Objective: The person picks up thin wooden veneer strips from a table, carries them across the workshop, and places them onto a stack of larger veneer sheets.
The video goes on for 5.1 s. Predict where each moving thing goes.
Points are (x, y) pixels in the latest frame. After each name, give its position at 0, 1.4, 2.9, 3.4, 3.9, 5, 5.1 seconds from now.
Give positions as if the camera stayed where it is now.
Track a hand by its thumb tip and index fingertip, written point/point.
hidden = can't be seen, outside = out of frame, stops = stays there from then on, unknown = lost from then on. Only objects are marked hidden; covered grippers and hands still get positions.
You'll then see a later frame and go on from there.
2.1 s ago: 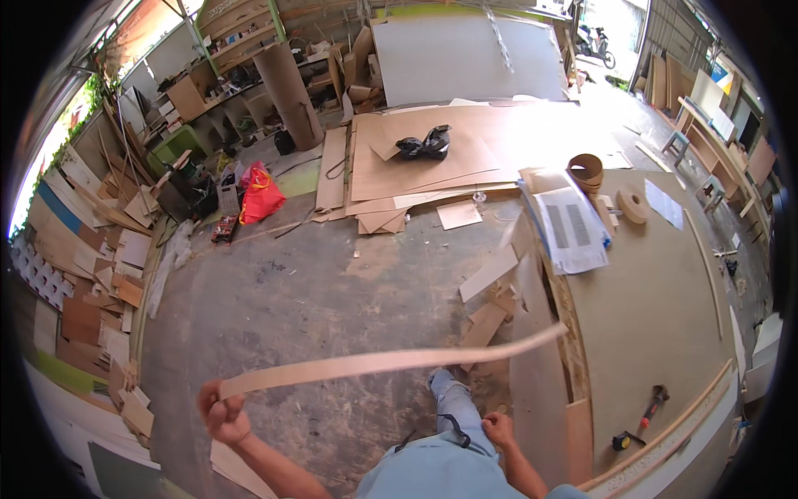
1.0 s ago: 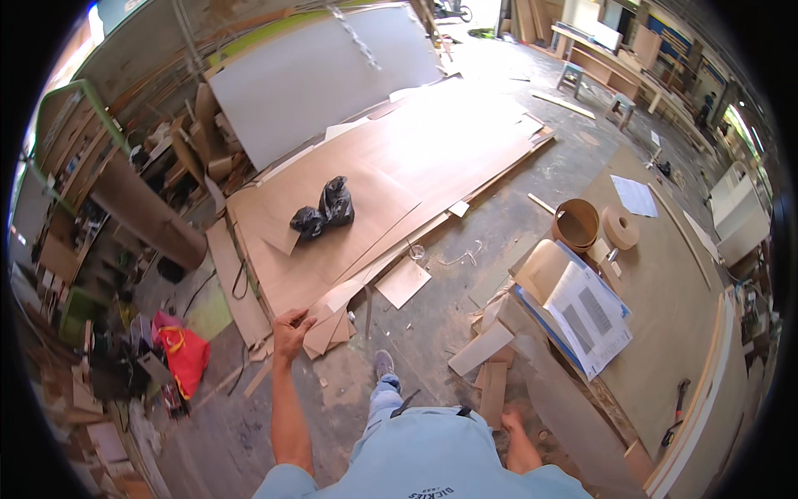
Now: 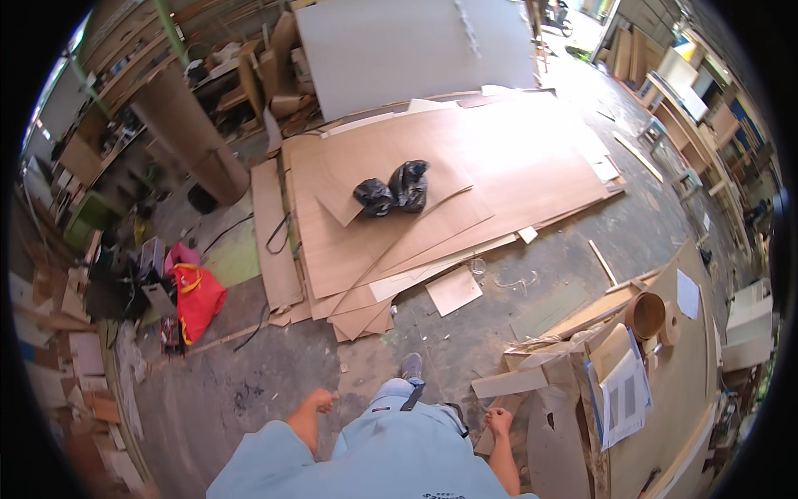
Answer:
large wood-grain veneer sheet: (468, 168) (468, 168) (342, 228) (429, 218) (377, 201) (316, 206) (316, 205)
short veneer offcut: (355, 319) (355, 319) (353, 300) (347, 226) (347, 279) (341, 318) (340, 318)
left hand: (336, 393)/(331, 394) (278, 317)/(281, 320) (310, 259)/(313, 261) (296, 241)/(314, 247) (319, 246)/(336, 246) (312, 261)/(306, 258) (313, 264)/(306, 261)
right hand: (490, 409)/(488, 411) (335, 309)/(335, 312) (371, 286)/(371, 285) (378, 232)/(381, 233) (368, 275)/(371, 271) (369, 304)/(375, 307) (377, 302)/(385, 306)

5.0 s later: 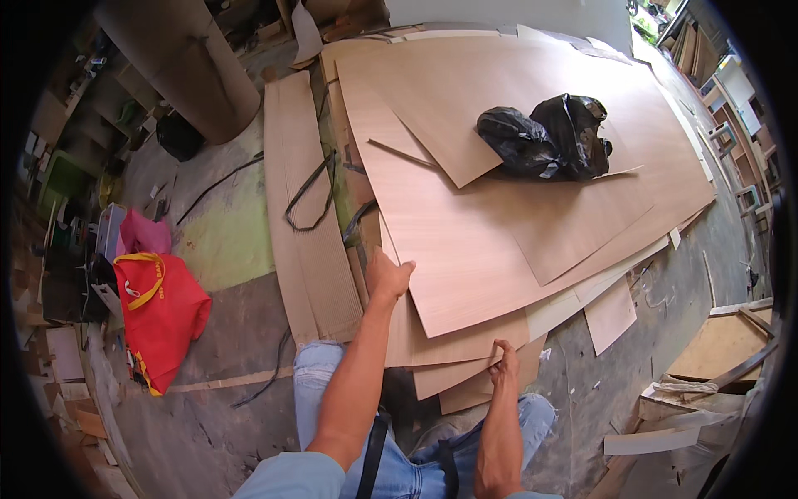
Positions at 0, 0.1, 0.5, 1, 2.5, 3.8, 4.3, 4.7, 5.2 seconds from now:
medium wood-grain veneer sheet: (567, 206) (567, 206) (567, 206) (570, 209) (556, 216) (533, 279) (533, 278) (536, 276) (603, 248)
large wood-grain veneer sheet: (598, 112) (607, 112) (613, 117) (611, 126) (612, 140) (584, 145) stops
short veneer offcut: (455, 377) (458, 381) (473, 383) (473, 383) (473, 383) hidden hidden hidden hidden
left hand: (408, 263)/(389, 254) (406, 268)/(387, 260) (418, 274)/(405, 261) (424, 275)/(415, 256) (411, 273)/(389, 256) (408, 282)/(400, 273) (416, 282)/(411, 275) (433, 266)/(434, 261) (441, 233)/(442, 234)
right hand: (504, 344)/(509, 346) (522, 343)/(534, 349) (496, 291)/(515, 290) (546, 266)/(551, 279) (479, 266)/(475, 269) outside outside (595, 323)/(591, 325) (570, 271)/(563, 281)

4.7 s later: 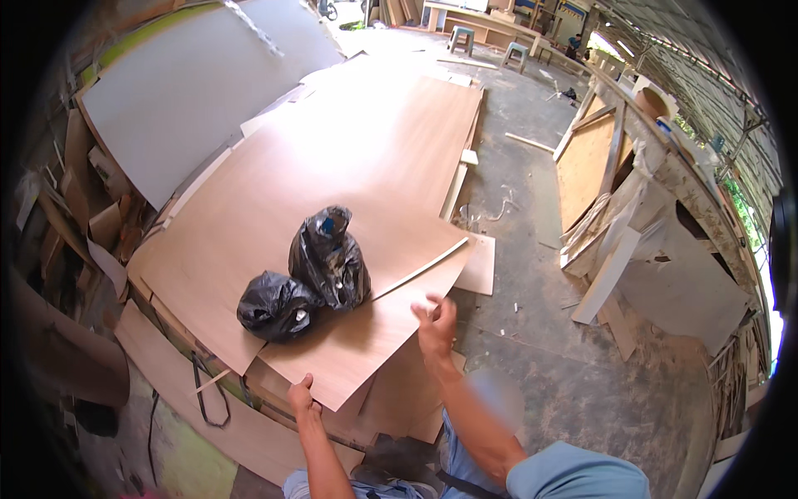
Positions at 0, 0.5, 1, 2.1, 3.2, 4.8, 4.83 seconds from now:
medium wood-grain veneer sheet: (364, 318) (368, 278) (326, 303) (421, 313) hidden hidden hidden
left hand: (309, 373)/(308, 368) (283, 355)/(287, 354) (209, 409)/(221, 402) unknown
right hand: (423, 308)/(426, 308) (381, 290)/(389, 298) (347, 288)/(359, 307) (643, 38)/(643, 115) unknown

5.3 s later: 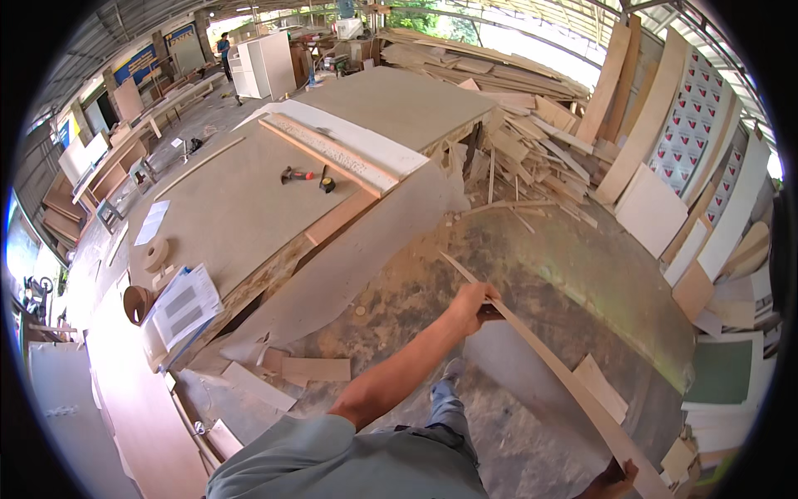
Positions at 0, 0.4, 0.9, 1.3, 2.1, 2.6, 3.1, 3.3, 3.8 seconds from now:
medium wood-grain veneer sheet: (549, 393) (612, 95) (534, 61) (452, 41) (458, 100) (450, 117) (440, 116) (419, 110) (419, 110)
left hand: (500, 287)/(500, 291) (575, 139)/(580, 141) outside outside (453, 148)/(445, 150) (457, 175)/(456, 179) (453, 169)/(455, 171) (455, 174)/(455, 177) (481, 312)/(481, 313)
right hand: (635, 469)/(627, 458) (732, 305)/(728, 298) (647, 66)/(645, 56) (540, 23)/(538, 17) (520, 125)/(515, 126) (509, 148)/(505, 152) (494, 137)/(493, 139) (485, 141)/(484, 144) (470, 222)/(470, 224)

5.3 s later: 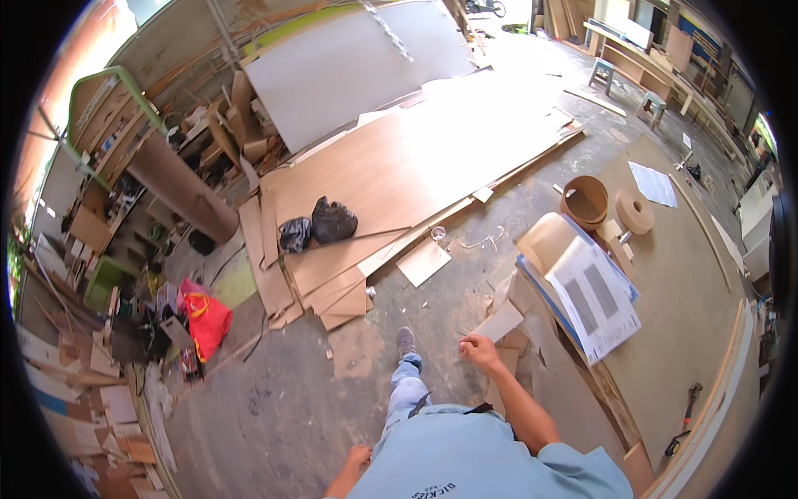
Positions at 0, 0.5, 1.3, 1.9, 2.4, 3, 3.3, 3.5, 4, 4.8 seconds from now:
large wood-grain veneer sheet: (405, 168) (405, 168) (405, 168) (405, 168) (405, 168) (516, 102) (509, 110) (509, 111) (505, 94) (493, 89)
left hand: (366, 448)/(371, 448) (356, 232)/(357, 235) (452, 185)/(450, 189) (530, 118)/(528, 120) (545, 114)/(543, 117) (558, 133)/(556, 135) (548, 142)/(549, 142) (545, 141)/(544, 142) (517, 95)/(514, 94) (527, 102)/(523, 101)
right hand: (464, 344)/(460, 343) (472, 254)/(475, 255) (555, 128)/(556, 133) (572, 120)/(574, 125) (566, 136)/(570, 142) (580, 137)/(584, 143) stops

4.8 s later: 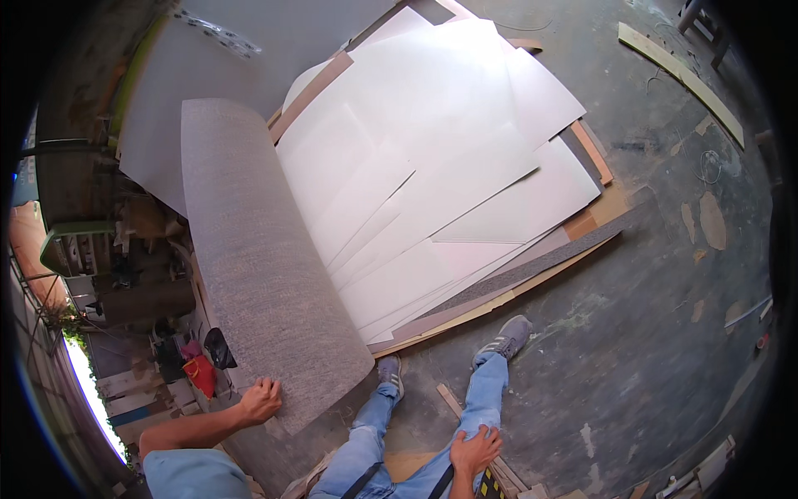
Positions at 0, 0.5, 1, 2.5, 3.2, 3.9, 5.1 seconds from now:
large wood-grain veneer sheet: (262, 274) (320, 234) (323, 228) stops
left hand: (275, 407)/(270, 399) (412, 300)/(405, 296) (479, 377)/(481, 367) (304, 475)/(309, 472) (218, 460)/(222, 458) (191, 480)/(191, 479) outside
right hand: (466, 435)/(485, 429) (470, 430)/(490, 426) (482, 423)/(499, 418) (357, 385)/(357, 382) (252, 385)/(255, 384) (233, 406)/(234, 405) (261, 489)/(262, 488)

